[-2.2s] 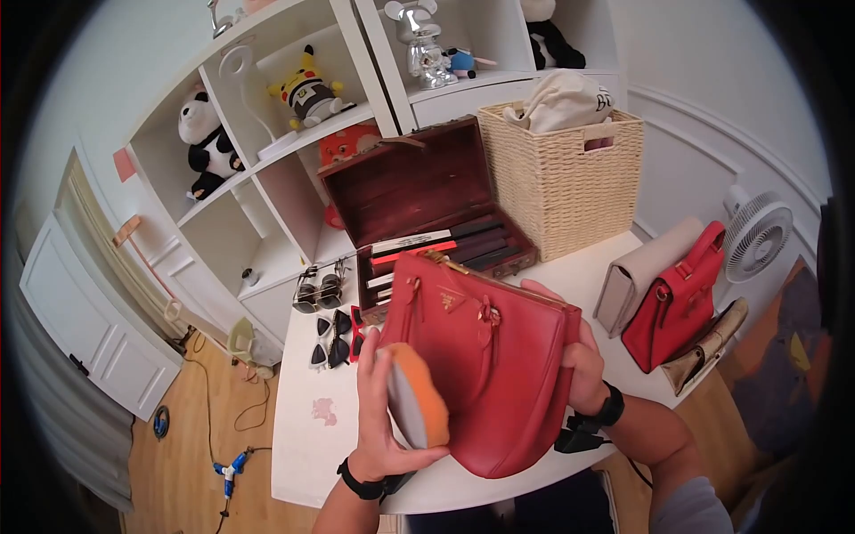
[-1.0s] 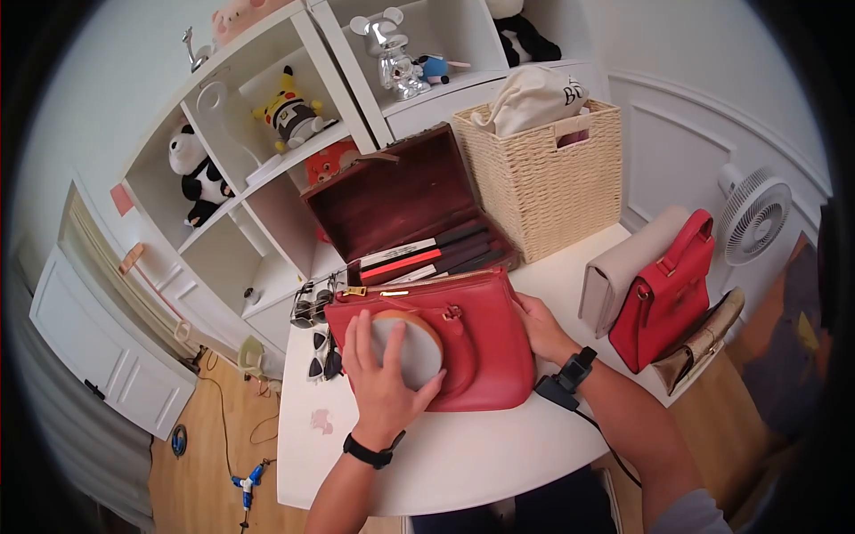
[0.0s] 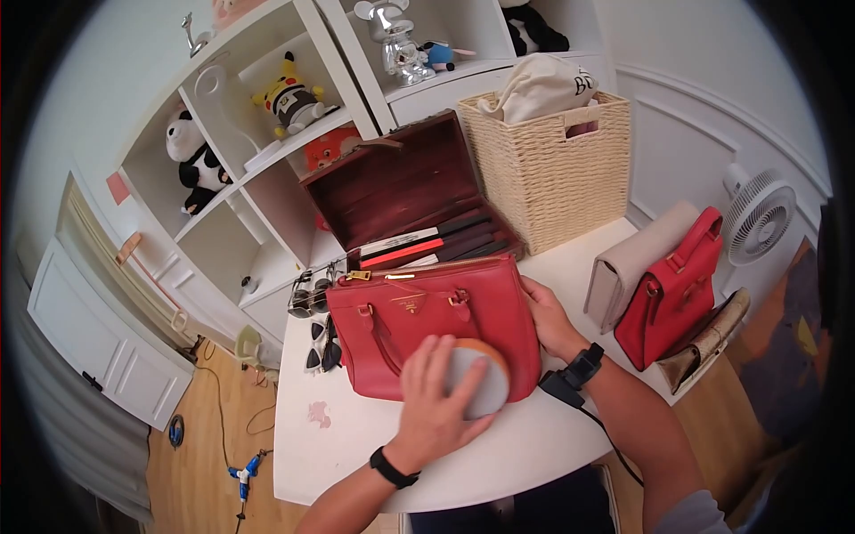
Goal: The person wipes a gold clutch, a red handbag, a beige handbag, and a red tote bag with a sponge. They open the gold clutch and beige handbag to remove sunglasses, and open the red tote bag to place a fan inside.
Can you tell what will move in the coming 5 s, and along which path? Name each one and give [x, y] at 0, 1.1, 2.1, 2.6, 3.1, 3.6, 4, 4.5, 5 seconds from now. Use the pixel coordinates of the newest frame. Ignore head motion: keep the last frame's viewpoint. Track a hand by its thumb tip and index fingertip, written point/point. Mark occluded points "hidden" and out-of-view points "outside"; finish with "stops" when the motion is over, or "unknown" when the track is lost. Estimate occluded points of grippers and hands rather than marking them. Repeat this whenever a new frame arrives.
red tote bag: [434, 323] [427, 345] [433, 288] [443, 276] [440, 324] [435, 356] [442, 358] [438, 382] [444, 395]
round orange and gray sponge: [476, 378] [312, 353] [399, 378] [429, 378] [300, 398] hidden hidden hidden hidden
left hand: [489, 413]/[483, 361] [288, 356]/[311, 323] [353, 356]/[387, 327] [389, 363]/[424, 333] [303, 395]/[285, 366] [310, 364]/[304, 345] [367, 350]/[370, 340] [376, 400]/[381, 373] [390, 403]/[402, 384]
right hand: [513, 284]/[493, 281] [485, 325]/[501, 266] [539, 276]/[514, 268] [552, 271]/[525, 261] [519, 286]/[510, 271] [500, 325]/[494, 291] [517, 286]/[503, 280] [490, 368]/[470, 341] [503, 399]/[471, 354]

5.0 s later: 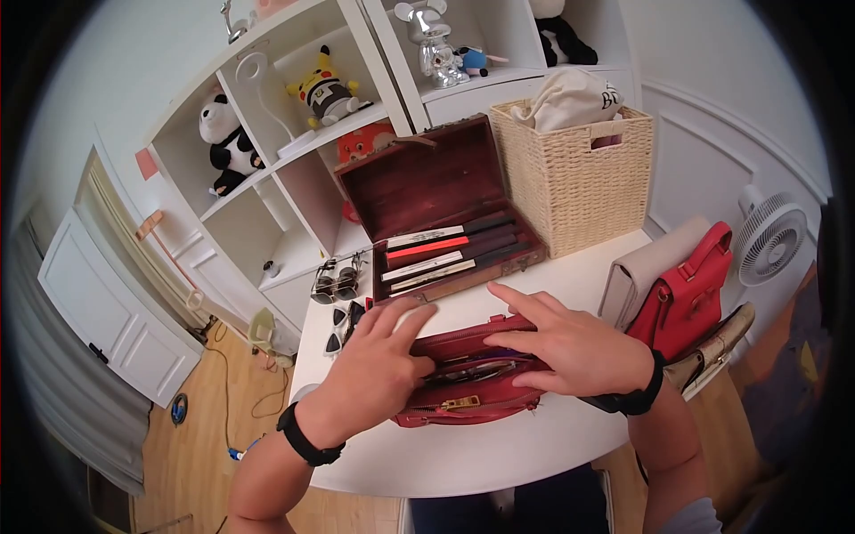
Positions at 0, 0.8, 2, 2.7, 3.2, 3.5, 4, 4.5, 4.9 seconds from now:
red tote bag: [468, 376] [477, 375] [450, 360] [451, 364] [480, 371] stops
yellow-lens sunglasses: hidden [477, 340] [313, 343] [321, 340] stops
left hand: [416, 382]/[429, 364] [458, 330]/[462, 324] [301, 327]/[302, 328] [341, 289]/[344, 290] [419, 388]/[427, 383] [418, 398]/[429, 383] [449, 406]/[444, 384] [466, 396]/[450, 373] [433, 388]/[443, 370]
right hand: [522, 383]/[497, 339] [525, 343]/[501, 324] [536, 322]/[507, 320] [534, 339]/[504, 328] [536, 386]/[513, 360] [532, 401]/[515, 364] [533, 416]/[512, 375] [532, 408]/[514, 365] [533, 390]/[512, 348]

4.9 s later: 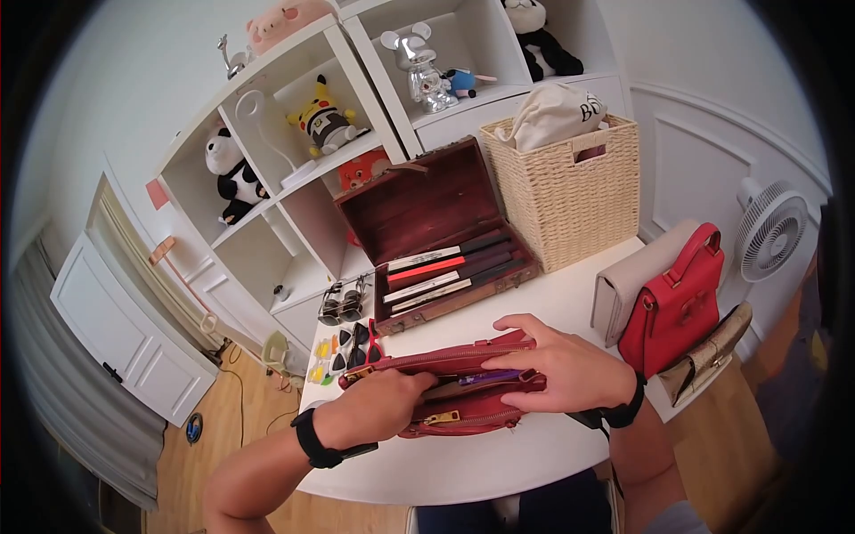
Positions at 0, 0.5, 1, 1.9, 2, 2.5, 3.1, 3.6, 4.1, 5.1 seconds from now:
red tote bag: [457, 387] [450, 387] [452, 374] [455, 371] [452, 368] [486, 322] [559, 266] [597, 242] stops
purple folding fan: [470, 380] [428, 365] [385, 267] [432, 292] stops
left hand: [422, 401]/[432, 384] [363, 360]/[369, 353] [337, 282]/[341, 283] [375, 363]/[367, 324] [399, 393]/[383, 343] [441, 356]/[413, 325] [526, 287]/[490, 258] [574, 256]/[541, 235] [579, 259]/[549, 235] [427, 352]/[431, 365]
right hand: [510, 402]/[490, 362] [505, 380]/[490, 354] [494, 341]/[497, 314] [492, 341]/[500, 309] [490, 344]/[497, 307] [449, 429]/[442, 426] [460, 417]/[453, 418] [460, 406]/[457, 407] [463, 403]/[461, 405] [633, 453]/[645, 448]

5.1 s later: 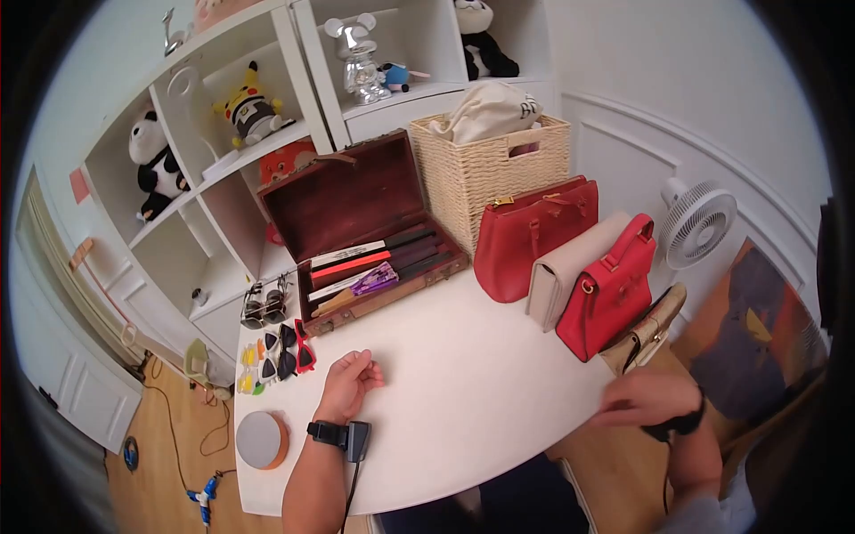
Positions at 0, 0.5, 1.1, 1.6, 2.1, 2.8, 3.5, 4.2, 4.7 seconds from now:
gold clutch: [648, 331] [648, 331] [641, 325] [645, 323] [648, 354] [387, 337] [376, 355] [376, 358] [390, 345]
left hand: [364, 350]/[369, 363] [376, 357]/[378, 367] [377, 358]/[381, 366] [386, 364]/[386, 370] [387, 367]/[386, 372] [369, 361]/[342, 330] [363, 376]/[379, 361] [376, 378]/[369, 370] [369, 380]/[349, 333]
right hand: [598, 425]/[607, 419] [627, 367]/[648, 362] [643, 347]/[656, 353] [658, 337]/[664, 291] [681, 362]/[684, 332] [419, 335]/[430, 303] [412, 372]/[413, 315] [413, 379]/[414, 315] [427, 355]/[429, 293]

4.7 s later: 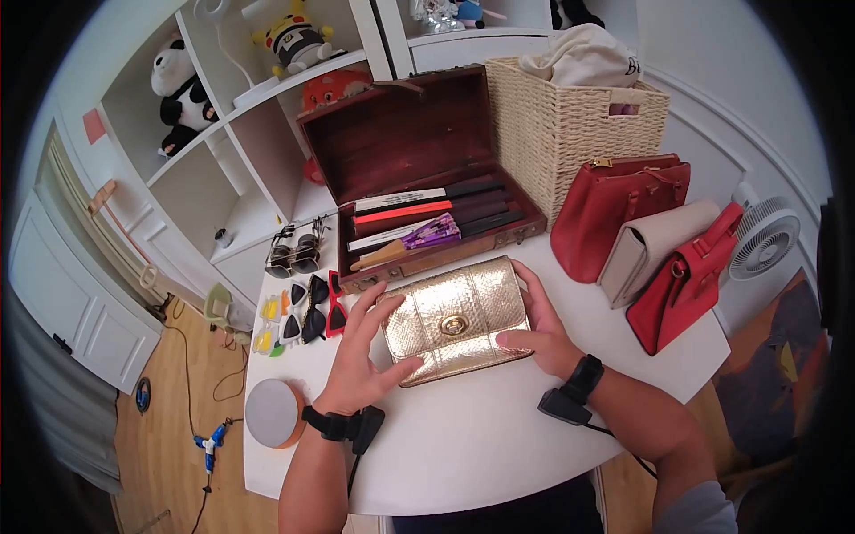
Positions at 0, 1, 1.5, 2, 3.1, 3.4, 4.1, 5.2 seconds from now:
gold clutch: [456, 322] [453, 328] [454, 353] [481, 325] [455, 349] [458, 345] [461, 344] [456, 333]
red-framed sunglasses: [335, 304] [335, 304] [335, 304] [335, 304] [325, 298] [299, 241] [457, 362] hidden
left hand: [420, 362]/[403, 300] [423, 365]/[399, 322] [353, 321]/[372, 330] [408, 332]/[400, 330] [314, 316]/[313, 320] [287, 303]/[283, 299] [411, 367]/[407, 354] [418, 355]/[388, 289]
right hand: [499, 339]/[507, 259] [497, 346]/[505, 259] [498, 354]/[490, 287] [530, 313]/[531, 255] [525, 359]/[504, 264] [524, 354]/[504, 264] [523, 352]/[503, 261] [499, 339]/[534, 242]

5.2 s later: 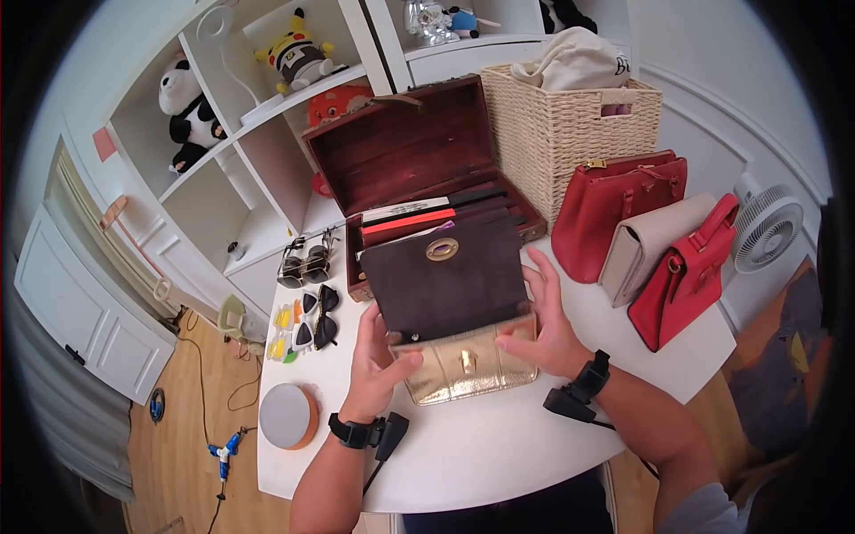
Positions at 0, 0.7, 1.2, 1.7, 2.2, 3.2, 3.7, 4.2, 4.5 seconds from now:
gold clutch: [457, 334] [461, 333] [460, 330] [454, 338] [446, 344] [441, 373] [621, 406] [767, 331] [761, 356]
left hand: [422, 355]/[393, 294] [391, 340]/[407, 315] [428, 350]/[407, 314] [432, 356]/[420, 341] [449, 361]/[441, 357] [351, 317]/[343, 323] [354, 313]/[369, 313] [315, 312]/[361, 315] [352, 311]/[393, 317]
right hand: [498, 338]/[529, 245] [508, 319]/[491, 304] [496, 326]/[501, 267] [485, 343]/[492, 297] [480, 355]/[484, 304] [481, 376]/[473, 330] [654, 406]/[658, 366] [779, 356]/[779, 341] [779, 367]/[779, 348]

